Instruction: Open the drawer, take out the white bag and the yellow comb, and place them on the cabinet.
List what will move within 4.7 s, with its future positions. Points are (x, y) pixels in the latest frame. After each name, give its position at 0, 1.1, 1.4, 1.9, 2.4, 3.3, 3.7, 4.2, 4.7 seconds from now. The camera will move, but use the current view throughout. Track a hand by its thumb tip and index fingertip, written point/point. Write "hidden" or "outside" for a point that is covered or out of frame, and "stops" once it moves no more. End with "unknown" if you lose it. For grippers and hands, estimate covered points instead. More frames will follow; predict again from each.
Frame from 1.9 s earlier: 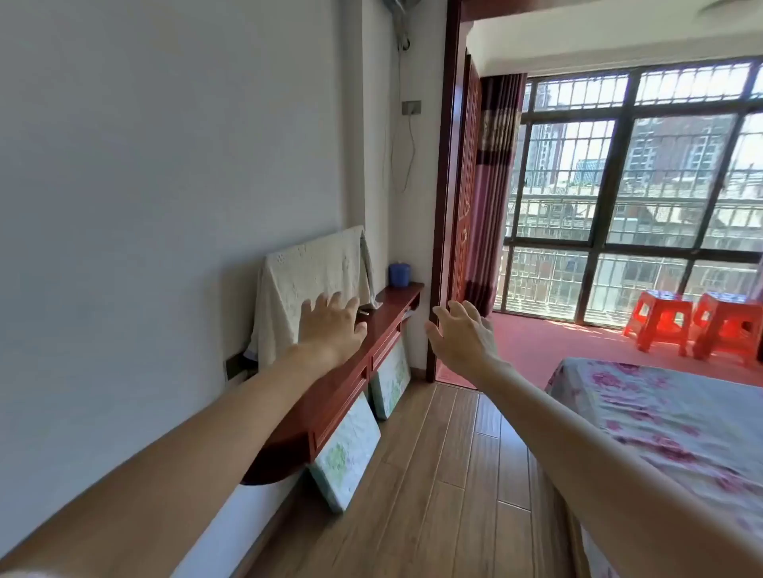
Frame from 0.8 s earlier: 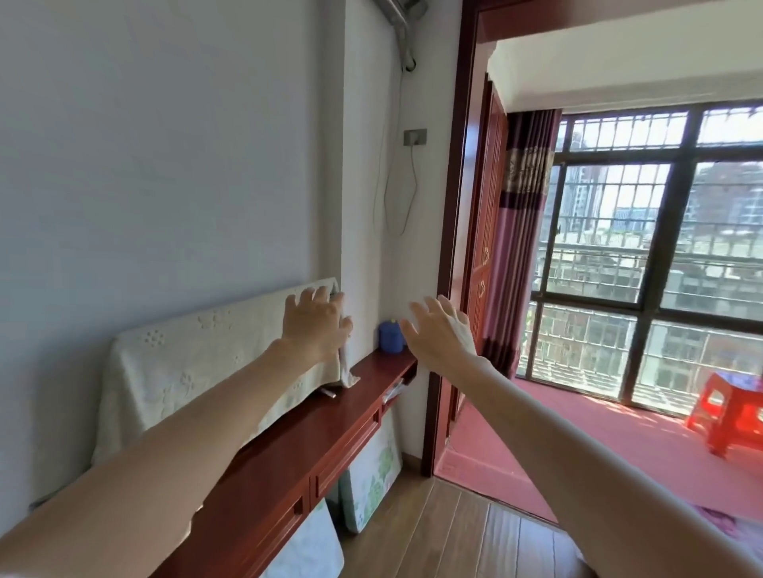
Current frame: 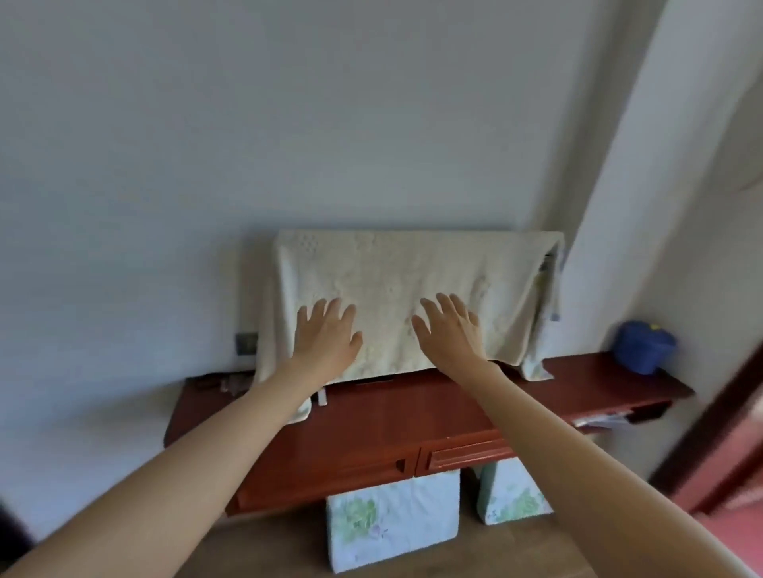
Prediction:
red-fronted wooden drawer: (324, 485) (324, 485) (324, 485) (322, 490) (326, 491) (326, 533) (332, 514) stops
left hand: (359, 328)/(352, 302) (318, 484)/(306, 468) (315, 499)/(301, 498) (284, 492)/(303, 497) (284, 514)/(303, 503) outside outside (323, 511)/(295, 495) (312, 525)/(271, 496)
right hand: (417, 313)/(424, 295) (366, 465)/(367, 452) (355, 484)/(355, 481) (380, 481)/(364, 483) (373, 484)/(362, 481) (403, 576)/(379, 569) (390, 559)/(383, 558) (354, 497)/(361, 483) (354, 507)/(376, 496)

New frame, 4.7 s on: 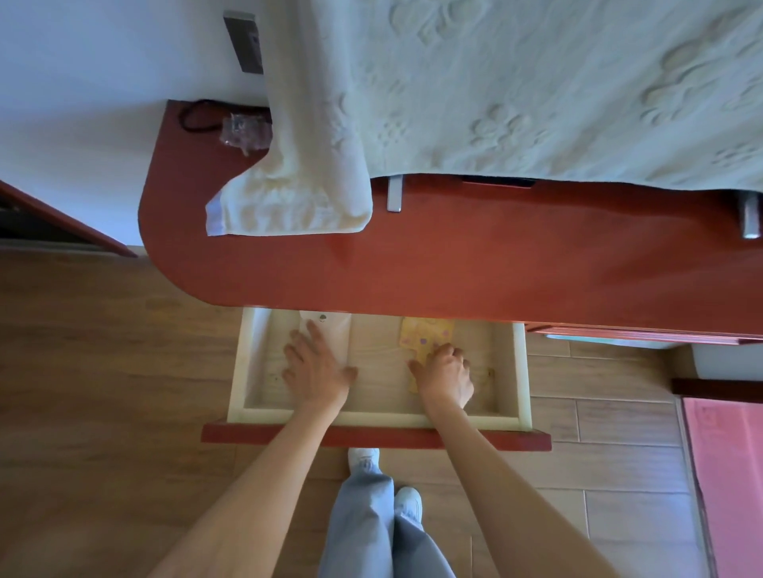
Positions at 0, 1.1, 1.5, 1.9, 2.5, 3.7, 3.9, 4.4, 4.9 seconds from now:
red-fronted wooden drawer: (379, 387) (379, 387) (379, 387) (379, 387) (379, 387) (379, 387) (378, 389) (380, 369) (378, 327)
white pouch with snap flap: (324, 346) (347, 388) (375, 340) (419, 267) (433, 237) stops
yellow paddle-shaped comb: (426, 338) (448, 381) (548, 330) (531, 257) (499, 240) (501, 225) stops
left hand: (356, 365)/(304, 320) (354, 422)/(325, 376) (386, 397)/(353, 319) (434, 318)/(404, 263) (463, 282)/(422, 238) (372, 458)/(351, 406) (351, 464)/(347, 395) (356, 427)/(341, 339) (359, 350)/(354, 274)
right hand: (413, 360)/(446, 350) (466, 408)/(467, 423) (563, 385)/(552, 398) (544, 292)/(535, 292) (504, 276)/(515, 283) (438, 442)/(458, 401) (435, 454)/(451, 403) (462, 422)/(492, 347) (465, 348)/(485, 285)

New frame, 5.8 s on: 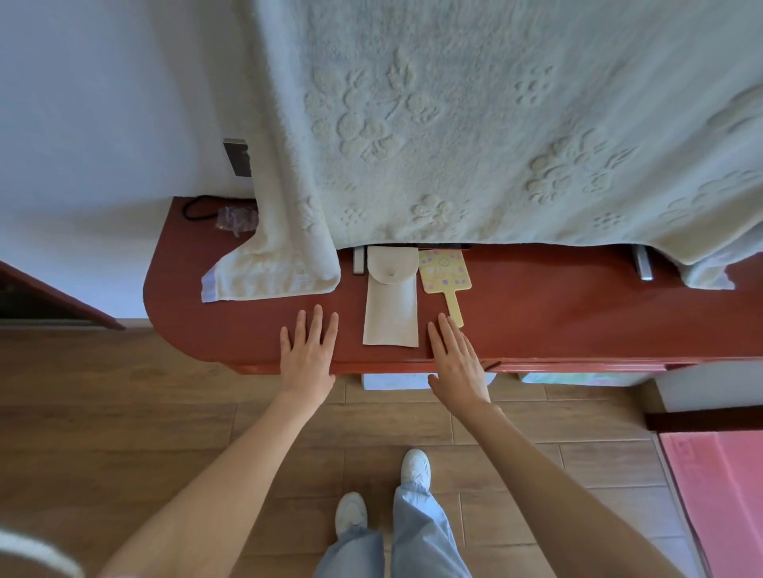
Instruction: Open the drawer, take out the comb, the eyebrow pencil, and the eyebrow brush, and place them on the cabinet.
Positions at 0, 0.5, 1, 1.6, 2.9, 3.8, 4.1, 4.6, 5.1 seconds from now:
red-fronted wooden drawer: (584, 367) (584, 367) (584, 367) (584, 367) (573, 410) (626, 428) stops
left hand: (331, 375)/(330, 313) (408, 432)/(409, 395) (566, 438)/(558, 412) (550, 379)/(543, 386) (542, 466)/(552, 456) (643, 474)/(629, 463) (595, 443)/(580, 407) (581, 413)/(559, 390) (568, 405)/(555, 398)
right hand: (436, 380)/(436, 325) (534, 434)/(533, 408) (670, 413)/(672, 406) (652, 372)/(633, 379) (666, 471)/(627, 455) (709, 472)/(686, 459) (634, 441)/(621, 409) (596, 410)/(593, 383) (591, 402)/(598, 401)

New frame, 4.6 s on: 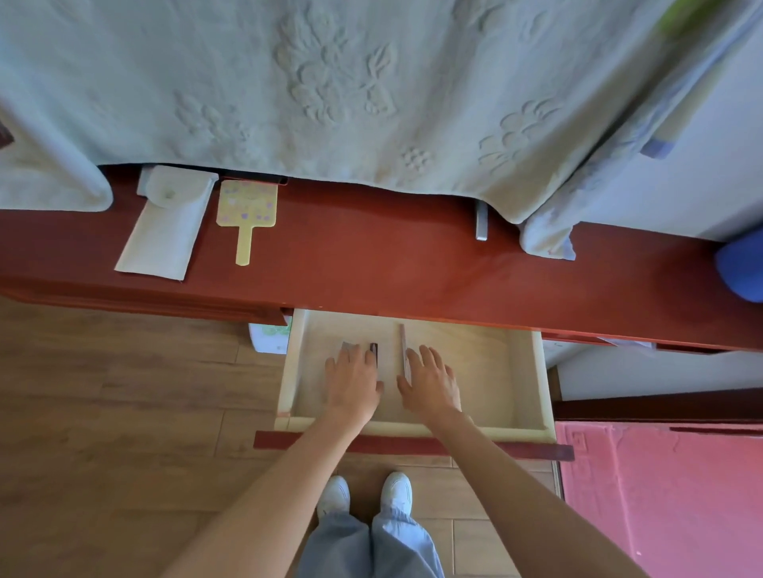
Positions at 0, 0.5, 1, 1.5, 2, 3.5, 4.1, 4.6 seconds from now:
white curved comb: (347, 348) (347, 348) (347, 348) (347, 348) (347, 348) (347, 348) (347, 348) (343, 382)
dark brown eyebrow pencil: (374, 358) (378, 360) (382, 360) (417, 302) (422, 263) (428, 270) stops
thin pale pink eyebrow brush: (404, 352) (403, 351) (412, 352) (467, 310) (470, 266) (472, 275) stops
left hand: (382, 375)/(369, 350) (380, 367)/(371, 360) (377, 367)/(380, 360) (419, 317)/(419, 304) (425, 267)/(420, 259) (345, 451)/(310, 409) (340, 448)/(301, 395) (341, 447)/(303, 395)
right hand: (401, 373)/(411, 347) (408, 368)/(419, 367) (428, 371)/(428, 369) (483, 339)/(486, 341) (478, 287)/(479, 288) (386, 386)/(387, 361) (344, 376)/(324, 347) (350, 374)/(351, 364)

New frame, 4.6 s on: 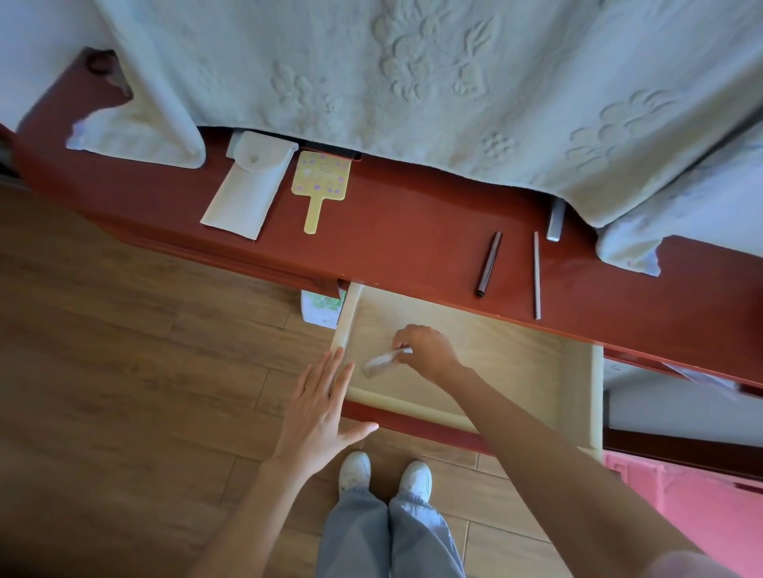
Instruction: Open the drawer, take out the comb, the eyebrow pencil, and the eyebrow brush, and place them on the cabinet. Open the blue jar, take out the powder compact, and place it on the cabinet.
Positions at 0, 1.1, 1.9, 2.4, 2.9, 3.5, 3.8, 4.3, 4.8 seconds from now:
red-fronted wooden drawer: (469, 387) (469, 387) (469, 387) (459, 385) (464, 345) (464, 323) (480, 333) stops
white curved comb: (386, 360) (434, 254) stops
left hand: (377, 420)/(348, 365) (377, 418)/(346, 366) (378, 420)/(347, 371) (365, 419)/(364, 366) (381, 353)/(386, 277) (390, 310)/(393, 252) (390, 304)/(391, 253) (416, 311)/(413, 253) (656, 266)/(665, 224)
right hand: (394, 355)/(396, 345) (440, 260)/(448, 257) (449, 442)/(465, 410) (503, 456)/(523, 408) (524, 387)/(566, 329) (527, 347)/(561, 298) (528, 338)/(563, 295) (564, 343)/(582, 294) outside

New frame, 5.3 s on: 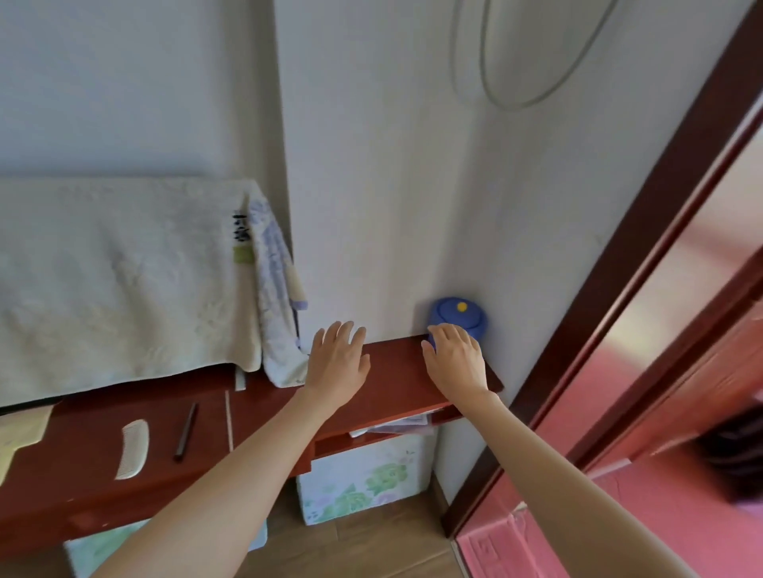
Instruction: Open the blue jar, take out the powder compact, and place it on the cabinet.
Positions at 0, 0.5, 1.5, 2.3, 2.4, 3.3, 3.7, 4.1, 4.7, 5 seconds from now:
blue jar lid with yellow knob: (459, 312) (459, 312) (456, 311) (475, 318) (478, 339) (454, 378) (455, 371) stops
round white powder compact: hidden hidden hidden (453, 313) (453, 313) (453, 313) (453, 313) (450, 318) (455, 306) (434, 289)
left hand: (358, 363)/(355, 340) (397, 330)/(397, 309) (446, 318)/(433, 307) (446, 326)/(438, 301) (447, 325)/(437, 300) (449, 319)/(435, 303) (450, 321)/(436, 303) (448, 319)/(435, 303) (446, 318)/(435, 305) (407, 317)/(401, 309)
right hand: (428, 345)/(434, 339) (452, 322)/(461, 309) (459, 320)/(463, 309) (479, 323)/(483, 318) (479, 342)/(484, 339) (453, 379)/(457, 374) (469, 344)/(474, 343) (454, 321)/(457, 310) (459, 308)/(458, 301) (434, 286)/(438, 282)

